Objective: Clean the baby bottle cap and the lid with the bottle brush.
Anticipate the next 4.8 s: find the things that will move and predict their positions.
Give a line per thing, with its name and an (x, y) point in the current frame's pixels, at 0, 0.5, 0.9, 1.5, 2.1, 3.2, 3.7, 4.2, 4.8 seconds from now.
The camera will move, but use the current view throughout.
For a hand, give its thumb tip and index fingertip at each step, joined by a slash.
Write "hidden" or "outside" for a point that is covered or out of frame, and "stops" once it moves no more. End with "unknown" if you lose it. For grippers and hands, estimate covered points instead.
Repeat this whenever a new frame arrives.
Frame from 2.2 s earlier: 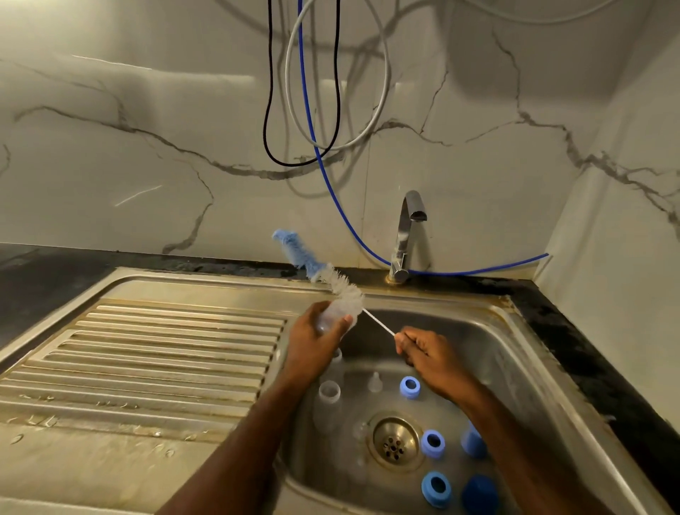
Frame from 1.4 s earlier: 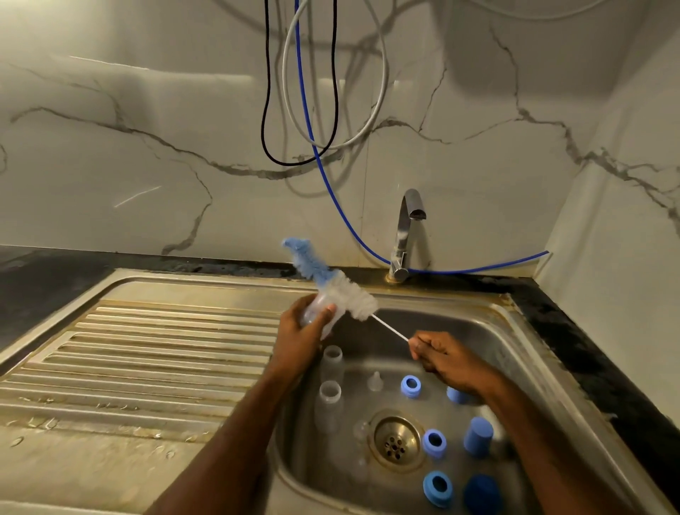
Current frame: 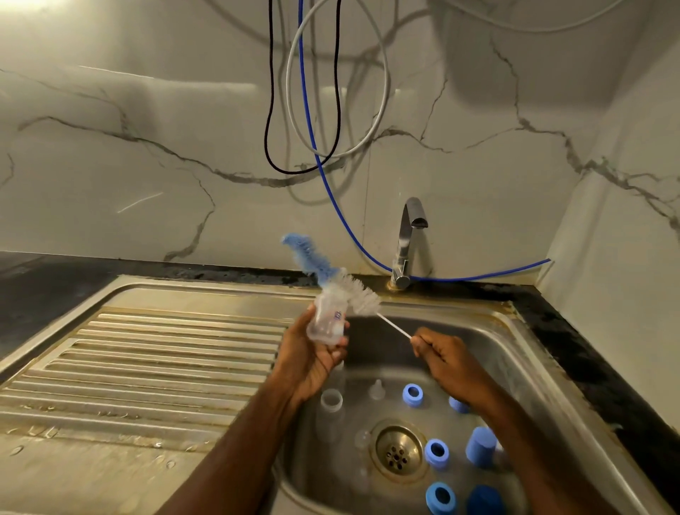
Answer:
blue and white bottle brush: (355, 294) (333, 309) (350, 312) (350, 312) (330, 329) (333, 293) (348, 289) (337, 285) (373, 289)
clear baby bottle with printed logo: (328, 317) (342, 321) (338, 320) (334, 331) (336, 322) (338, 313) (333, 315) (322, 325) (325, 339)
left hand: (321, 310)/(344, 318) (326, 319)/(342, 319) (337, 319)/(344, 314) (333, 311)/(339, 306) (319, 322)/(325, 321) (314, 311)/(333, 310) (308, 310)/(329, 310) (314, 310)/(338, 310) (326, 321)/(319, 303)
right hand: (414, 337)/(416, 357) (400, 347)/(407, 369) (409, 344)/(418, 366) (412, 345)/(428, 367) (397, 350)/(411, 374) (391, 349)/(398, 372) (401, 341)/(409, 364) (385, 345)/(393, 370) (422, 342)/(430, 364)

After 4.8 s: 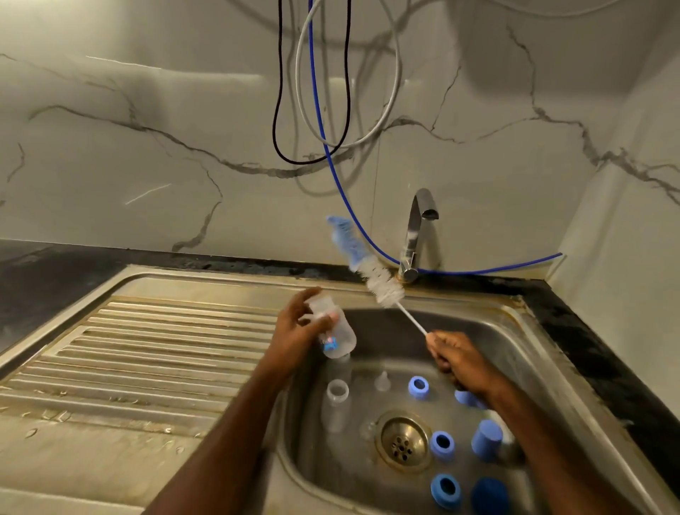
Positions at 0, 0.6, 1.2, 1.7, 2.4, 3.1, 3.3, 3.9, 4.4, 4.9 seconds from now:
blue and white bottle brush: (380, 280) (378, 311) (379, 315) (376, 315) (367, 274) (361, 290) (361, 290) (360, 293) (356, 296) (355, 296)
clear baby bottle with printed logo: (333, 329) (324, 448) (324, 455) stops
clear silicone bottle nipple: (364, 470) hidden hidden hidden (354, 312) (352, 312) (355, 313) (360, 314) (355, 312) (352, 310)
left hand: (334, 312)/(326, 294) (339, 457)/(354, 418) (367, 451)/(362, 408) (364, 458)/(379, 443) (350, 321)/(349, 304) (347, 304)/(358, 316) (350, 306)/(363, 314) (359, 308)/(370, 314) (352, 308)/(364, 312) (346, 304)/(361, 315)
right hand: (429, 335)/(438, 356) (436, 353)/(449, 377) (437, 354)/(448, 378) (431, 350)/(441, 372) (410, 327)/(412, 347) (415, 334)/(422, 356) (414, 335)/(420, 359) (408, 340)/(419, 363) stops

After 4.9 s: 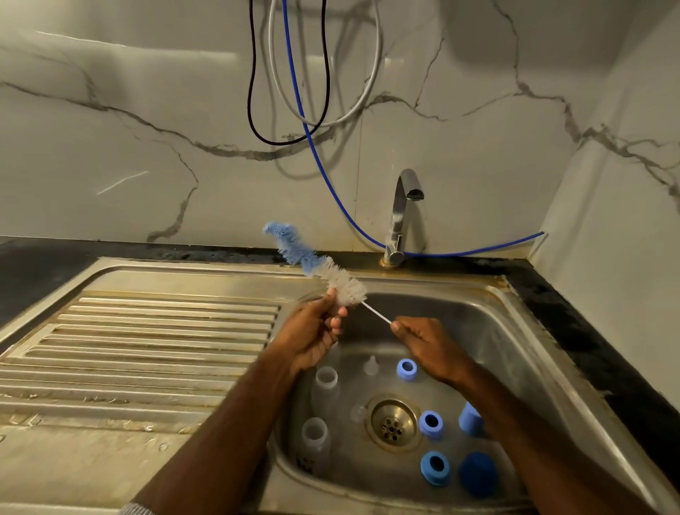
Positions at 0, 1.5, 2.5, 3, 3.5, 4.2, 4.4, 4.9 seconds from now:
blue and white bottle brush: (341, 281) (343, 277) (335, 288) (330, 285) (332, 281) (356, 288) (384, 272) (381, 293)
clear silicone bottle nipple: (338, 296) (326, 288) (326, 303) (334, 304) (340, 305) (322, 285) (353, 326) (381, 431)
left hand: (332, 290)/(348, 300) (333, 294)/(335, 289) (339, 305)/(335, 305) (352, 304)/(347, 312) (356, 309)/(350, 320) (327, 294)/(332, 294) (360, 329)/(356, 317) (371, 420)/(382, 414)
right hand: (395, 322)/(406, 345) (393, 323)/(404, 346) (392, 324)/(404, 348) (385, 325)/(394, 347) (386, 323)/(398, 346) (411, 325)/(425, 346) (430, 318)/(443, 340) (434, 330)/(448, 349)

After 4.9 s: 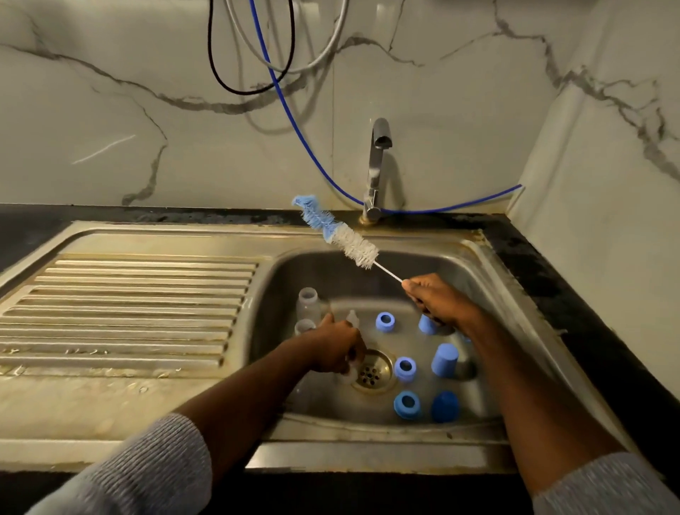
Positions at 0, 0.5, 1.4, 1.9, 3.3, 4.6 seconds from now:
blue and white bottle brush: (355, 246) (359, 251) (351, 252) (351, 209) (332, 223) (337, 218)
clear silicone bottle nipple: (351, 371) (352, 392) hidden hidden (333, 376) (333, 376)
sky-blue bottle screw ring: (407, 405) (407, 405) (411, 399) (325, 259) (329, 245) (345, 246)
left hand: (347, 366)/(358, 360) (341, 389)/(354, 377) (406, 397)/(413, 380) (314, 255)/(340, 260) (324, 246)/(333, 240) (336, 245)/(347, 242)
right hand: (406, 281)/(418, 297) (409, 283)/(423, 299) (408, 291)/(404, 302) (395, 265)/(391, 278) (370, 277)/(382, 297) (379, 265)/(383, 287)

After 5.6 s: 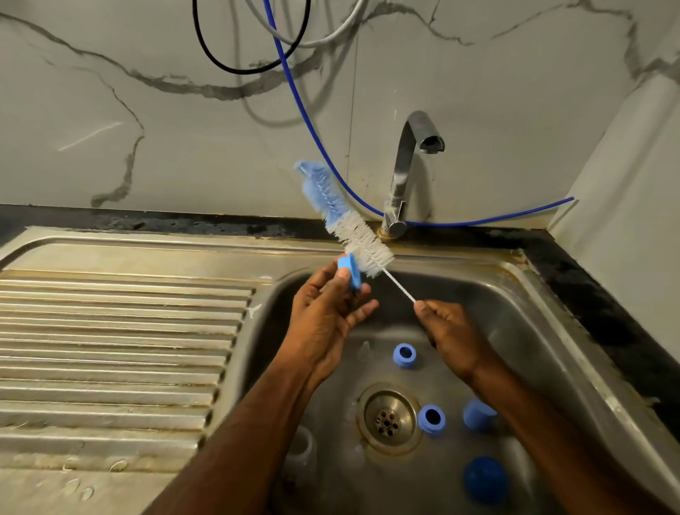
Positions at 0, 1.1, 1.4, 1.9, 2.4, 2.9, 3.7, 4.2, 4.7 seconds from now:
blue and white bottle brush: (361, 243) (339, 252) (336, 257) (337, 258) (337, 259) (413, 246) (411, 259) (403, 302) (402, 306)
sky-blue bottle screw ring: (350, 271) (339, 288) (340, 290) (321, 278) (355, 291) (435, 365) (452, 464) stops
left hand: (347, 275)/(351, 263) (345, 273)/(342, 276) (345, 265)/(342, 274) (309, 262)/(328, 258) (356, 278)/(347, 270) (449, 393)/(444, 350) (455, 484)/(459, 446) (449, 475)/(454, 444) (494, 490)/(508, 451)
right hand: (415, 298)/(424, 329) (401, 311)/(415, 343) (406, 312)/(420, 345) (402, 313)/(418, 347) (405, 309)/(416, 341) (469, 301)/(484, 320) (461, 306)/(484, 328) (467, 350)/(483, 368) (463, 348)/(483, 366)

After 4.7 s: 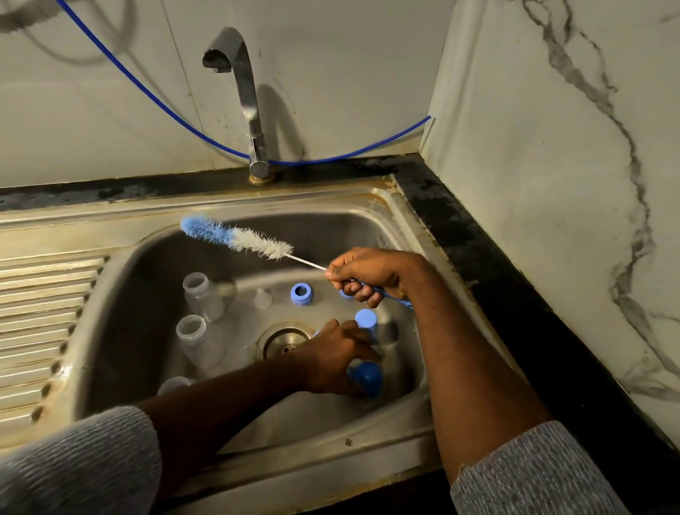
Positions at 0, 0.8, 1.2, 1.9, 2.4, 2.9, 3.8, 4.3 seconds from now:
blue and white bottle brush: (260, 244) (234, 189) (208, 202) (205, 184) (194, 183) (224, 195) (231, 232) (192, 250)
deep blue bottle cap: (367, 379) (189, 234) (160, 225) (201, 217) (195, 213) (156, 220) (132, 223) (103, 223)
left hand: (369, 387)/(383, 353) (183, 239)/(180, 225) (145, 223)/(159, 222) (187, 225)/(193, 212) (180, 212)/(198, 208) (155, 227)/(146, 206) (133, 225)/(131, 200) (66, 203)/(117, 214)
right hand: (327, 273)/(342, 285) (304, 238)/(307, 259) (292, 246)/(294, 268) (277, 241)/(286, 262) (265, 249)/(279, 271) (294, 237)/(307, 260) (304, 256)/(316, 264) (281, 270)/(279, 281)

